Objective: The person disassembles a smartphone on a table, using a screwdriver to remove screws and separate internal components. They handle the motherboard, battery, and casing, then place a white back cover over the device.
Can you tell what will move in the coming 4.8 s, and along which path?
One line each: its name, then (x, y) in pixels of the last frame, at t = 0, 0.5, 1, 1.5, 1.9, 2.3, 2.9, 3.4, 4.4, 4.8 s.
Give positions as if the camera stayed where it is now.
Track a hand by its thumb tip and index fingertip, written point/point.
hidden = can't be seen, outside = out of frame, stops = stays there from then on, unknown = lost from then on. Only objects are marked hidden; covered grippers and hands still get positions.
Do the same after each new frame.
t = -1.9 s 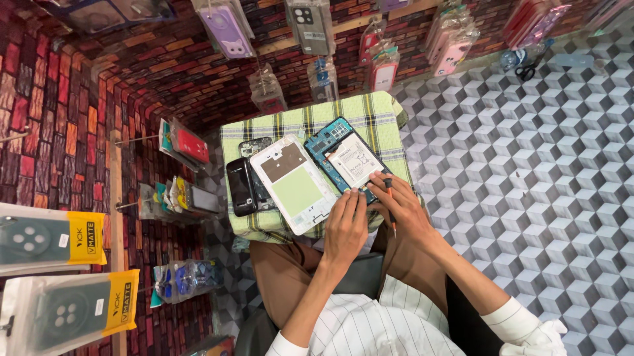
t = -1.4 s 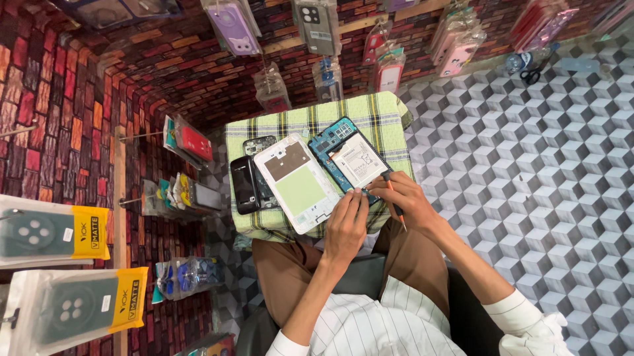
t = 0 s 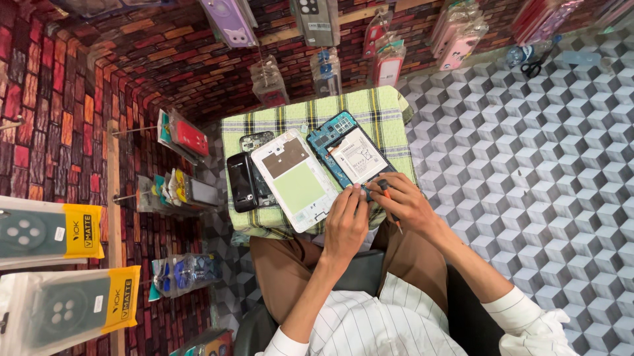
black and orange screwdriver: (390, 205) (394, 200) (390, 207) (391, 200) (384, 181) (379, 173) (384, 175) (381, 173) (394, 207) (396, 208)
right hand: (377, 206)/(373, 193) (379, 196)/(378, 193) (378, 207)/(374, 195) (383, 208)/(376, 193) (372, 183)/(370, 180) (374, 184)/(378, 176) (365, 184)/(380, 176) (363, 183)/(378, 175) (384, 216)/(391, 206) (384, 212)/(391, 205)

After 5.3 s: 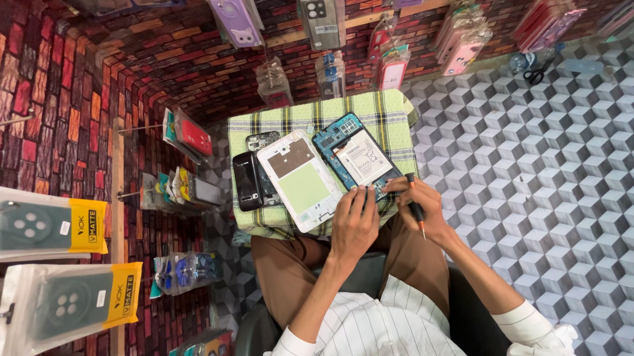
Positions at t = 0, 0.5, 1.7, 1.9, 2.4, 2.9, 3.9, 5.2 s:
black and orange screwdriver: (416, 207) (413, 203) (412, 189) (410, 184) hidden hidden (336, 122) hidden
right hand: (401, 201)/(406, 202) (394, 196)/(398, 195) (391, 190)/(392, 184) (388, 187)/(392, 183) (380, 189)/(384, 186) (375, 186)/(384, 184) (320, 134)/(322, 118) (317, 128)/(311, 120)

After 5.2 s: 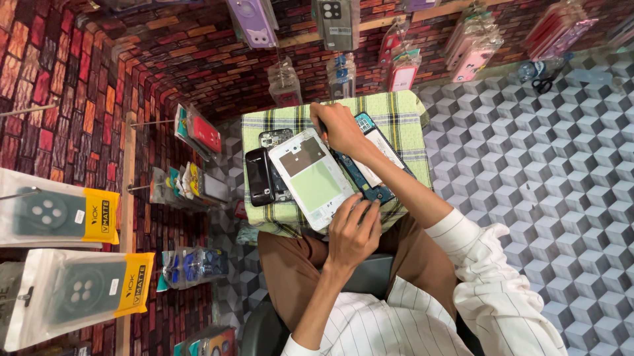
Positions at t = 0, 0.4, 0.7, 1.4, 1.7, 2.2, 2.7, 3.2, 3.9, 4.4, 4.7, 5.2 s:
black and orange screwdriver: hidden (391, 142) (418, 185) (412, 191) (413, 195) (415, 204) (413, 215) (415, 210) (413, 204) (411, 204) (408, 212) (407, 214)
left hand: (376, 213)/(377, 201) (373, 211)/(374, 201) (379, 207)/(377, 190) (383, 208)/(378, 194) (383, 208)/(379, 191) (384, 206)/(382, 188) (385, 205)/(382, 188) (386, 205)/(381, 187) (386, 205)/(380, 189) (384, 206)/(380, 189) (385, 206)/(381, 189) (383, 211)/(383, 188)
right hand: (327, 131)/(322, 122) (369, 146)/(382, 142) (398, 189)/(405, 184) (389, 192)/(402, 186) (389, 193)/(404, 189) (402, 197)/(406, 197) (404, 209)/(404, 203) (401, 206)/(406, 199) (398, 201)/(402, 196) (396, 199)/(401, 195) (397, 208)/(396, 199) (403, 213)/(407, 210)

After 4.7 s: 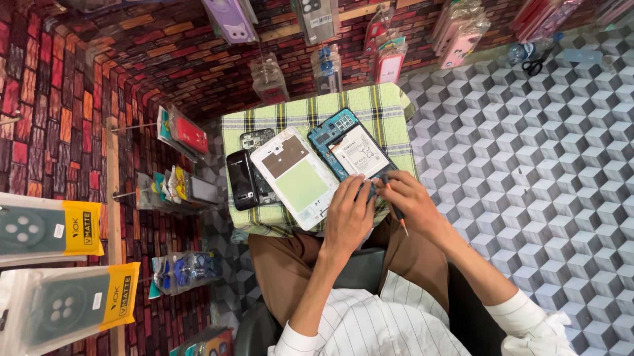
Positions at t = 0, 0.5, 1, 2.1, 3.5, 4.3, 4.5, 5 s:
black and orange screwdriver: (395, 204) (395, 206) (397, 209) (404, 205) (397, 195) (400, 187) (396, 189) (395, 192)
right hand: (384, 200)/(383, 191) (391, 205)/(394, 202) (392, 206)/(392, 202) (381, 190)/(394, 193) (388, 193)/(386, 184) (392, 185)/(386, 173) (393, 190)/(385, 174) (388, 193)/(384, 180)

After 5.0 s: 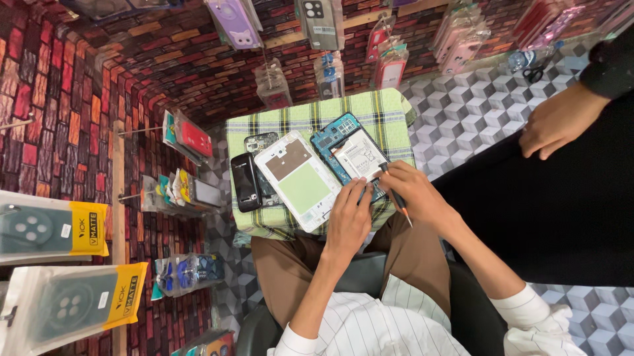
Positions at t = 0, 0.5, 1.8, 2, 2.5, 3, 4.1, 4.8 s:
black and orange screwdriver: (396, 195) (395, 194) (395, 206) (396, 201) (394, 214) (397, 222) (398, 219) (398, 205)
right hand: (390, 196)/(385, 183) (394, 198)/(386, 182) (385, 198)/(389, 196) (389, 192)/(394, 199) (388, 198)/(394, 202) (383, 200)/(389, 204) (384, 197)/(391, 204) (382, 188)/(390, 191)

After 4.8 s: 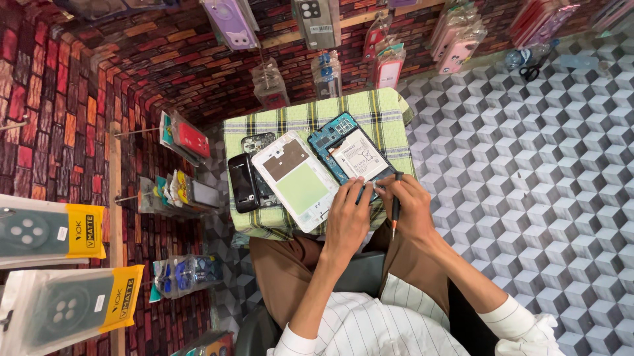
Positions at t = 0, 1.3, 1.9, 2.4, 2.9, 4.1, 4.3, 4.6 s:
black and orange screwdriver: (396, 205) (401, 191) (403, 170) (402, 167) (402, 164) (395, 162) stops
left hand: (367, 207)/(369, 186) (372, 205)/(370, 186) (369, 204)/(371, 185) (371, 208)/(372, 189) (373, 209)/(373, 191) (366, 171)/(363, 135) (365, 167)/(363, 128) (365, 169)/(365, 128)
right hand: (380, 188)/(388, 191) (380, 187)/(391, 185) (379, 187)/(397, 167) (375, 187)/(396, 163) (375, 188)/(397, 158) (375, 184)/(387, 154) stops

